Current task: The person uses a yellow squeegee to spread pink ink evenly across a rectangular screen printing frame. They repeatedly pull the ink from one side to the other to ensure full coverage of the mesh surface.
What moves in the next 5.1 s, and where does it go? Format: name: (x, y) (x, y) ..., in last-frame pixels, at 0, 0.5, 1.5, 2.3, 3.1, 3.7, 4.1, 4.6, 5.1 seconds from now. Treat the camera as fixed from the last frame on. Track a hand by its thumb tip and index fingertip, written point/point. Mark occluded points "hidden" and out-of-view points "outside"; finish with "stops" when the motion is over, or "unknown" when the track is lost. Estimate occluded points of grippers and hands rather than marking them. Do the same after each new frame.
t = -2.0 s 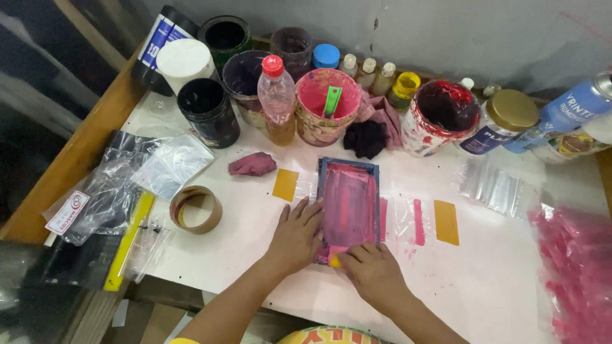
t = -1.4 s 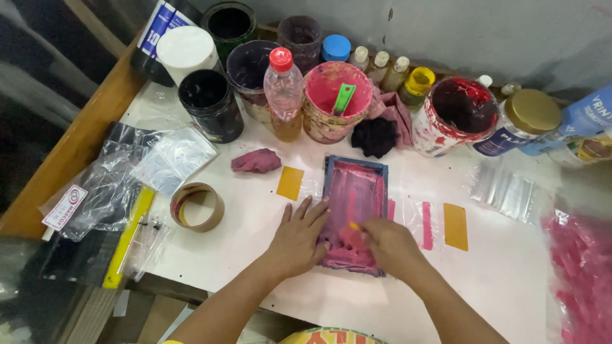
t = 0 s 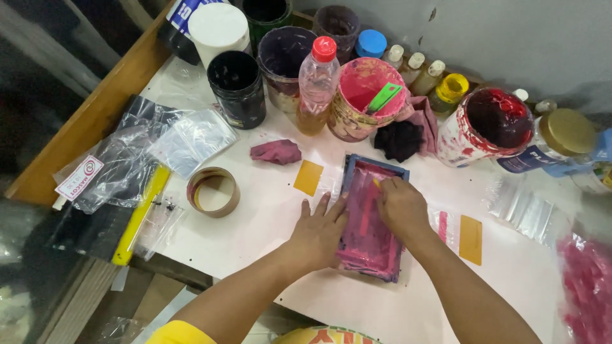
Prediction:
yellow squeegee: (377, 184) (382, 182) (378, 175) (374, 178) (360, 220) (359, 260) (375, 227) (382, 192) (388, 179)
right hand: (383, 192)/(385, 190) (383, 191)/(388, 190) (387, 183)/(383, 179) (384, 185)/(377, 180) (370, 225)/(363, 224) (362, 262)/(368, 261) (387, 227)/(384, 228) (381, 201)/(388, 199) (389, 188)/(393, 187)

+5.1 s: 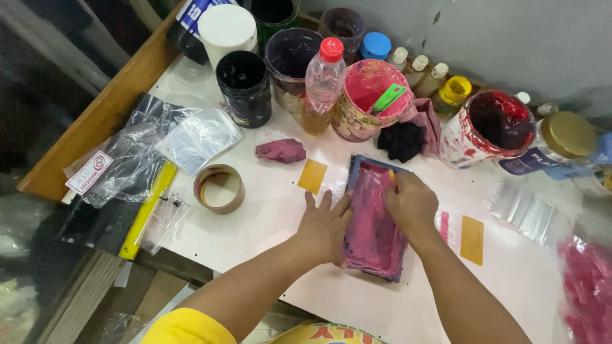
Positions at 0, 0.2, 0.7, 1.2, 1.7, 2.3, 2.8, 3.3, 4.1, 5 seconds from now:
yellow squeegee: (390, 178) (382, 177) (378, 178) (361, 240) (385, 175) (356, 250) (384, 186) (382, 186) (360, 222) (384, 201)
left hand: (345, 267)/(352, 209) (345, 267)/(353, 209) (359, 270)/(353, 208) stops
right hand: (391, 186)/(395, 186) (388, 185)/(389, 182) (385, 187)/(385, 186) (372, 251)/(363, 240) (396, 182)/(393, 179) (367, 259)/(361, 253) (387, 192)/(391, 193) (385, 196)/(387, 193) (368, 228)/(362, 225) (390, 210)/(389, 205)

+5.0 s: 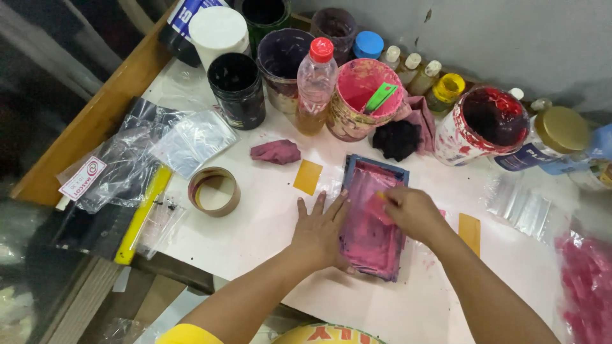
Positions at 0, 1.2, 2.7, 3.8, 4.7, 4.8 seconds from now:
yellow squeegee: (380, 200) (384, 168) (358, 246) (348, 251) (378, 180) (373, 170)
right hand: (386, 208)/(386, 203) (387, 176)/(392, 174) (364, 256)/(364, 254) (353, 250)/(354, 254) (382, 186)/(381, 180) (380, 171)/(378, 173)

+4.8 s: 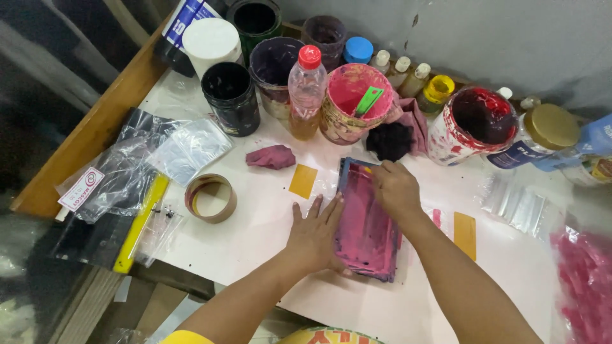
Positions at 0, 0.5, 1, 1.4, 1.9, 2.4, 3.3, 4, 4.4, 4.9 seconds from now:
yellow squeegee: (368, 172) (352, 232) (357, 195) (346, 257) (375, 177) (372, 179) (351, 224) (354, 267) (328, 254) (328, 254)
left hand: (349, 274)/(343, 203) (348, 272)/(343, 204) (349, 273)/(342, 202) (350, 277)/(341, 201) (352, 275)/(343, 204) (351, 276)/(343, 204) (349, 273)/(342, 203) (350, 278)/(341, 203) (344, 271)/(334, 193) (342, 216)/(328, 215)
right hand: (374, 173)/(373, 175) (361, 236)/(359, 237) (366, 199)/(364, 199) (356, 261)/(352, 259) (383, 184)/(381, 181) (375, 184)/(380, 186) (366, 231)/(360, 229) (357, 266)/(351, 256) (397, 271)/(402, 253) (439, 261)/(441, 248)

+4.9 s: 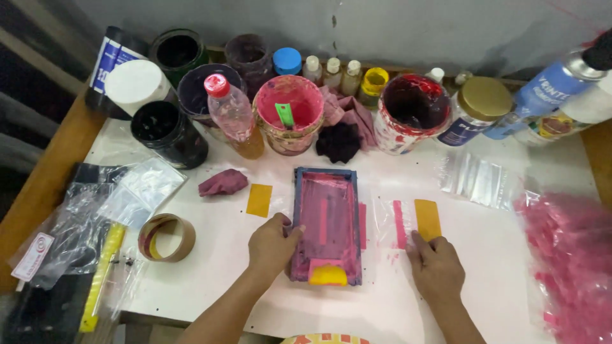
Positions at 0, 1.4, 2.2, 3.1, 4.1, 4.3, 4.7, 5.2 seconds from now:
rectangular screen printing frame: (326, 226) (273, 222) (288, 221) stops
left hand: (301, 226)/(290, 227) (243, 229)/(236, 235) (260, 222)/(256, 227) (262, 223)/(258, 227) (264, 222)/(259, 224) (262, 222)/(259, 225) (262, 222)/(258, 227) (260, 223)/(259, 230)
right hand: (412, 248)/(414, 234) (416, 249)/(424, 231) (338, 295)/(336, 274) stops

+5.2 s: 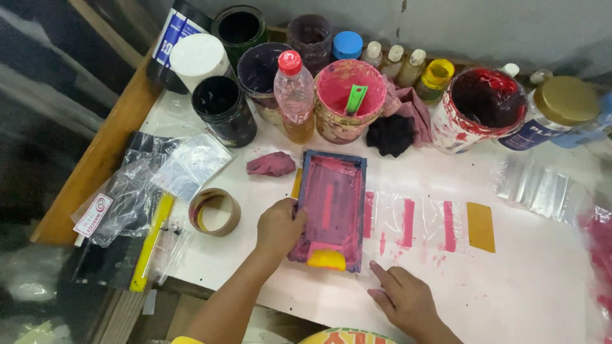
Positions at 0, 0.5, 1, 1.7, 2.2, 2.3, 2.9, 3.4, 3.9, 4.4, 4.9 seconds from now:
yellow squeegee: (327, 257) (306, 260) (304, 236) (297, 179) (284, 252) (283, 254) (280, 253) (315, 254) (323, 161) (323, 160) (312, 172)
left hand: (304, 209)/(300, 216) (302, 237)/(303, 214) (304, 257)/(304, 215) (300, 265)/(293, 196) (301, 268)/(296, 199) (303, 268)/(299, 201) (299, 266)/(302, 209) (298, 266)/(301, 208) (295, 266)/(297, 207) (301, 261)/(298, 206) (300, 261)/(299, 207)
right hand: (373, 289)/(373, 265) (328, 274)/(326, 254) (338, 239)/(338, 240) (330, 183)/(325, 179) (324, 253)/(316, 244) (318, 252)/(323, 248) (315, 249)/(324, 248) (345, 242)/(351, 246) (351, 164)/(349, 160) (352, 160)/(349, 160) (342, 169)/(343, 171)

